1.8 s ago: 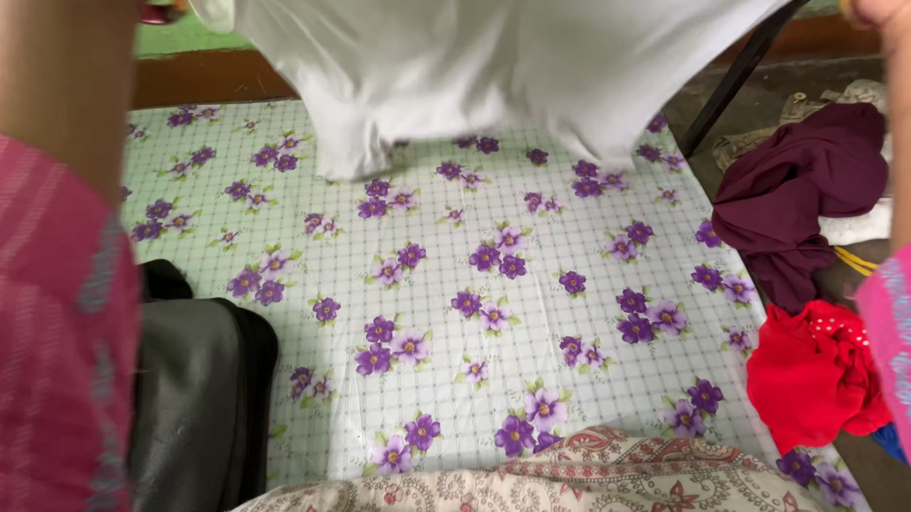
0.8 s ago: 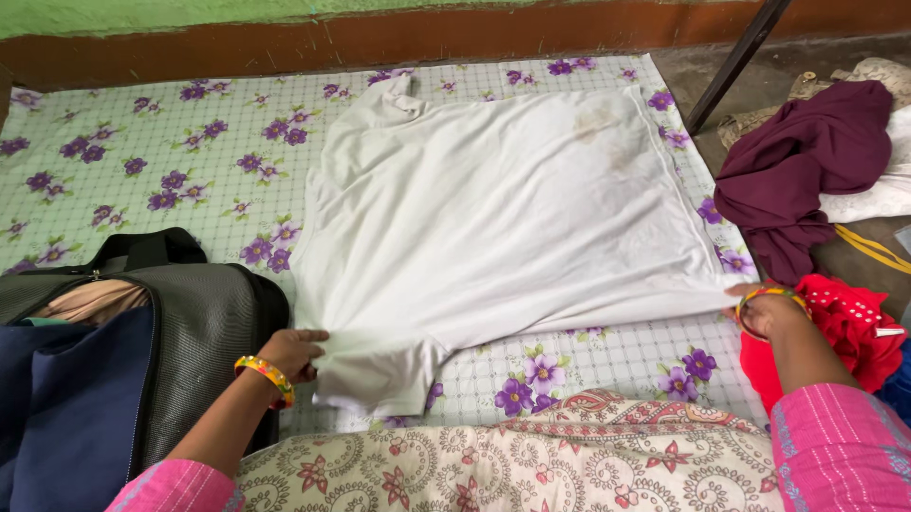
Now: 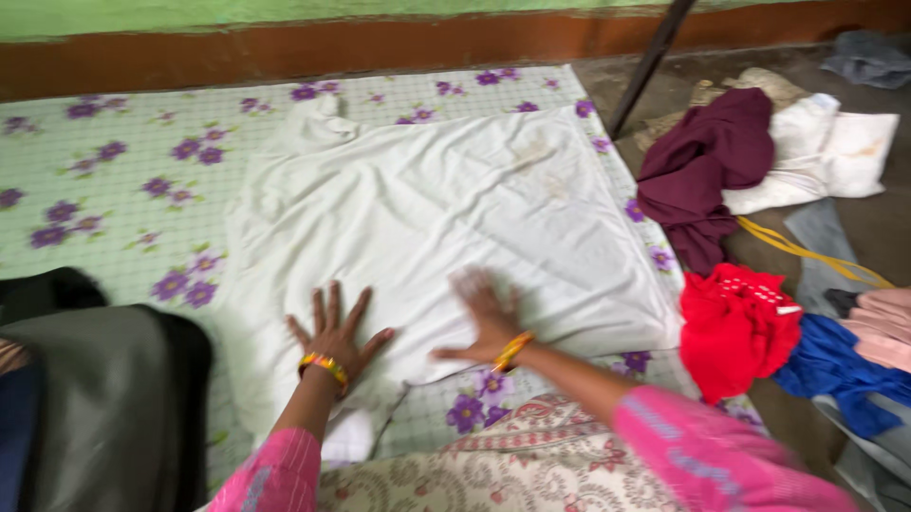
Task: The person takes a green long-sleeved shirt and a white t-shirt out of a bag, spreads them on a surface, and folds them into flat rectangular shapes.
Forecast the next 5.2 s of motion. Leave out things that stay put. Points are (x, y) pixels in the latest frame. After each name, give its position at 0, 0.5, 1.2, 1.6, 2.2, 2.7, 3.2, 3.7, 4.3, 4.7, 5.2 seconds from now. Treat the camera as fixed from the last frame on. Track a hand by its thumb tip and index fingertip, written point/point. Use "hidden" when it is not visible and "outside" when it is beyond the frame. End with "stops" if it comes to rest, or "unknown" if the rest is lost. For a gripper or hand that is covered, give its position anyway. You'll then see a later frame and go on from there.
white t-shirt: (448, 242) (448, 248) (433, 257) (446, 252) (453, 255) (450, 251) (450, 251) (450, 251) (450, 251) (438, 258) (443, 235)
left hand: (395, 336)/(371, 288) (397, 331)/(365, 281) (395, 329)/(365, 280) (391, 329)/(362, 280) (396, 331)/(363, 280) (391, 332)/(358, 286) (394, 330)/(361, 280) (391, 343)/(362, 288) (307, 421)/(322, 384) (292, 442)/(317, 401) (231, 269)/(239, 294)
right hand: (444, 356)/(463, 276) (576, 293)/(602, 250) (595, 234)/(605, 208) (598, 226)/(644, 193) (653, 364)/(686, 308) (581, 325)/(593, 271) (584, 309)/(617, 266) (499, 332)/(502, 270) (475, 335)/(482, 276) (599, 373)/(576, 329) (654, 261)/(667, 255)

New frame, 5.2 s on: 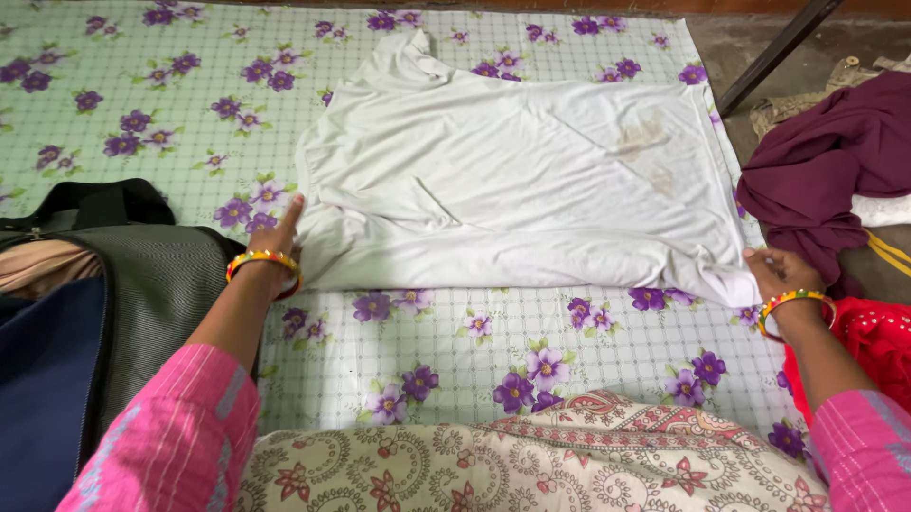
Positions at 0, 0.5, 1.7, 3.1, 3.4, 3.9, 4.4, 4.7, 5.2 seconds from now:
white t-shirt: (512, 199) (514, 222) (498, 231) (522, 242) (515, 242) (498, 244) (498, 237) (497, 240) (505, 234)
left hand: (298, 204)/(302, 229) (316, 301)/(298, 286) (360, 274)/(353, 237) (302, 279)/(293, 270) (317, 293)/(300, 293) (318, 304)/(307, 296) (303, 293)/(302, 276) (327, 282)/(334, 249) (336, 295)/(350, 264)
right hand: (742, 264)/(757, 260) (753, 314)/(768, 303) (782, 323)/(801, 324) (531, 288)/(533, 251) (390, 264)/(395, 227) (400, 302)/(384, 297) (691, 278)/(676, 254) (755, 309)/(752, 270) (733, 301)/(742, 272)

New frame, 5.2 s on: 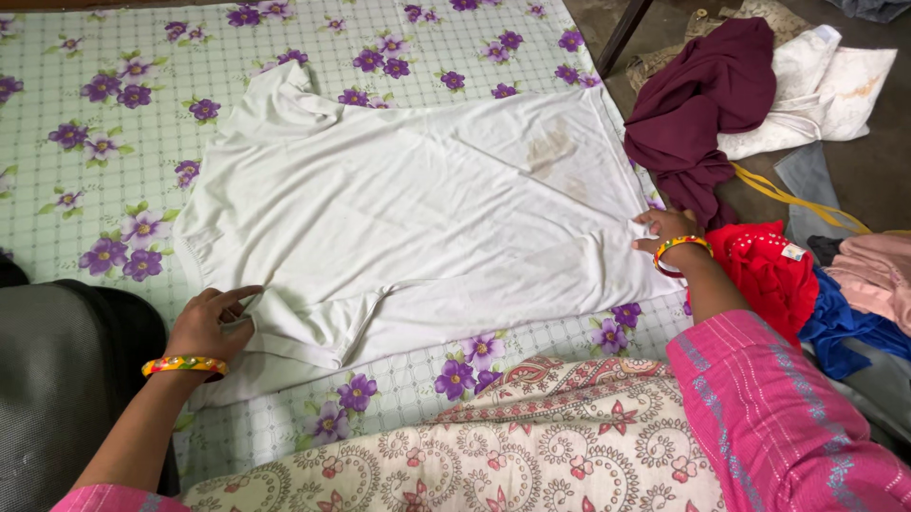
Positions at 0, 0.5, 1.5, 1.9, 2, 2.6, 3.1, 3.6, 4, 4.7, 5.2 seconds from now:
white t-shirt: (420, 225) (428, 225) (430, 236) (438, 232) (439, 232) (440, 226) (418, 235) (423, 235) (410, 242) (431, 233) (404, 229)
left hand: (247, 327)/(256, 290) (254, 324)/(237, 313) (255, 335)/(274, 308) (240, 329)/(264, 300) (251, 322)/(263, 303) (271, 312)/(235, 263) (213, 381)/(226, 350) (289, 392)/(282, 353) (199, 420)/(184, 419) (227, 350)/(201, 340) (291, 344)/(283, 298)
right hand: (640, 247)/(643, 219) (674, 240)/(677, 236) (560, 244)/(562, 219) (389, 329)/(359, 299) (378, 312)/(368, 296) (375, 287)/(372, 267) (407, 346)/(394, 331) (393, 346)/(401, 332) (386, 368)/(378, 355) (462, 253)/(453, 233) (596, 256)/(608, 226)

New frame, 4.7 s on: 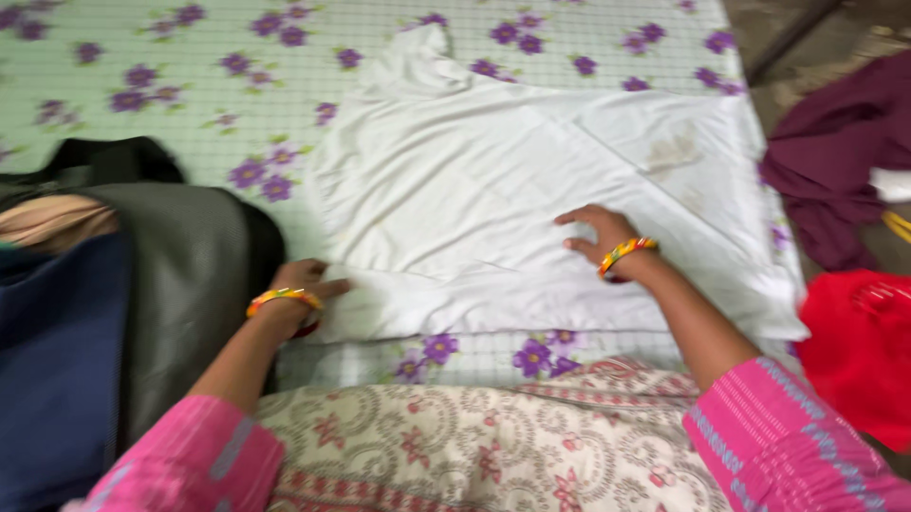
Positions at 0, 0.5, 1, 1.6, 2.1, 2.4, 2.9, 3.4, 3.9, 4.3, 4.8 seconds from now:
white t-shirt: (541, 216) (525, 205) (563, 204) (563, 204) (563, 204) (540, 210) (573, 196) (537, 221) (544, 221) (579, 182) (579, 182)
left hand: (343, 282)/(321, 269) (406, 288)/(409, 245) (446, 351)/(470, 280) (399, 331)/(415, 301) (513, 257)/(490, 192) (519, 248)/(503, 179) (516, 246)/(500, 176) unknown
right hand: (572, 242)/(567, 220) (715, 273)/(735, 245) (734, 292)/(778, 247) (781, 308)/(832, 277) (615, 240)/(637, 179) (747, 144)/(766, 130) (712, 139)/(713, 125) (762, 124)/(767, 127) (755, 106)/(774, 107) (595, 237)/(598, 161) (637, 248)/(652, 183)

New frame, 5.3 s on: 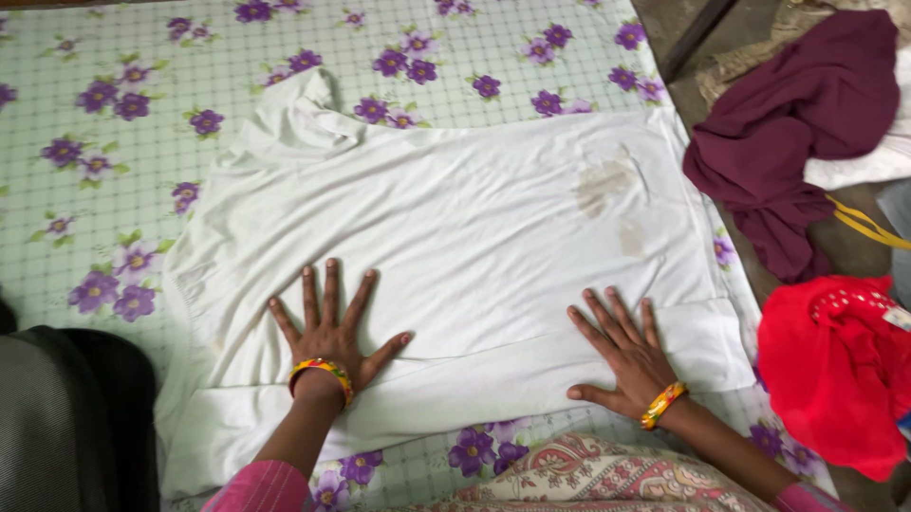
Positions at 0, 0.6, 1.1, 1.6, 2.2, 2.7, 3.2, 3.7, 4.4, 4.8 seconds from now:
white t-shirt: (448, 270) (448, 270) (448, 270) (483, 271) (455, 281) (455, 281) (455, 281) (445, 285) (446, 333) (446, 318)
left hand: (410, 340)/(372, 268) (421, 342)/(381, 273) (315, 390)/(304, 321) (285, 245)/(258, 205) (323, 365)/(314, 300) (288, 409)/(270, 348) (284, 271)/(265, 245) (306, 120)/(333, 81) (292, 345)/(297, 322) (268, 347)/(265, 322)
right hand: (584, 382)/(593, 302) (555, 366)/(567, 287) (533, 336)/(544, 272) (533, 334)/(543, 273) (536, 335)/(545, 273) (538, 339)/(548, 277) (537, 338)/(545, 277) (534, 333)/(546, 270) (539, 348)/(551, 288) (628, 174)/(657, 137)

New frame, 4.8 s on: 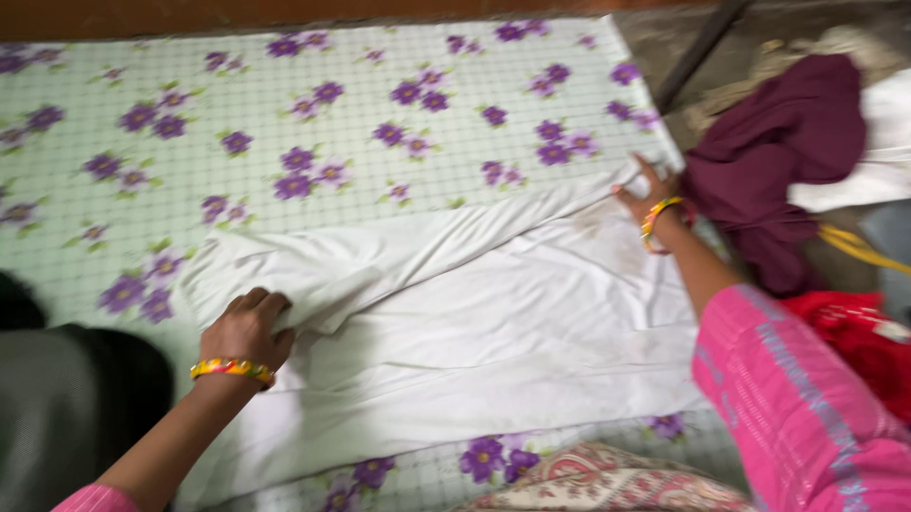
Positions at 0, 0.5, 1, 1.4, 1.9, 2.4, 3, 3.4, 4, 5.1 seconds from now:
white t-shirt: (448, 320) (459, 332) (487, 315) (473, 337) (469, 335) (476, 331) (468, 341) (465, 343) (460, 344) (481, 327)
left hand: (287, 330)/(286, 308) (273, 303)/(285, 283) (213, 337)/(240, 310) (260, 351)/(241, 339) (279, 328)/(251, 317) (280, 336)/(253, 333) (280, 408)/(296, 342) (245, 396)/(250, 380) (277, 347)/(265, 338) (278, 319)/(271, 330)
right hand: (613, 192)/(636, 160) (606, 191)/(623, 163) (713, 206)/(718, 208) (638, 284)/(632, 278) (354, 438)/(338, 385) (387, 373)/(378, 361) (366, 380)/(351, 340) (382, 401)/(365, 373) (442, 312)/(442, 301) (743, 261)/(747, 258)

